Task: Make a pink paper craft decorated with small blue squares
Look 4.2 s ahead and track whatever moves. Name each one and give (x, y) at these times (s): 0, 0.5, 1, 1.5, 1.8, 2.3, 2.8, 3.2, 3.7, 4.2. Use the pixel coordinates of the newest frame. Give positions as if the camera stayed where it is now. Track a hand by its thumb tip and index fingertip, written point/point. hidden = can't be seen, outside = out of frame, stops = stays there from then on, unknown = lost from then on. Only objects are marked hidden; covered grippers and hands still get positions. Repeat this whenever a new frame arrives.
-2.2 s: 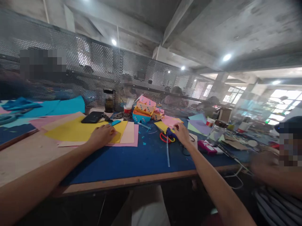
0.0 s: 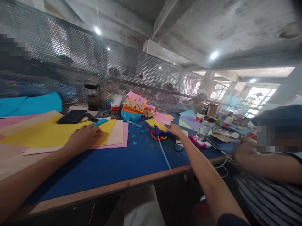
small yellow paper piece: (156, 124) (160, 120) (165, 116) (159, 119) stops
peach paper sheet: (117, 134) (117, 134) (117, 134) (117, 134) (117, 134) (115, 132) (116, 129) stops
right hand: (166, 129)/(168, 126) (168, 122)/(170, 120) (174, 112)/(176, 111) (132, 121)/(130, 122) (120, 143)/(119, 141) (120, 138)/(120, 137) (119, 133)/(120, 133) (119, 131)/(119, 132) (119, 128)/(119, 129) (121, 130)/(119, 126)

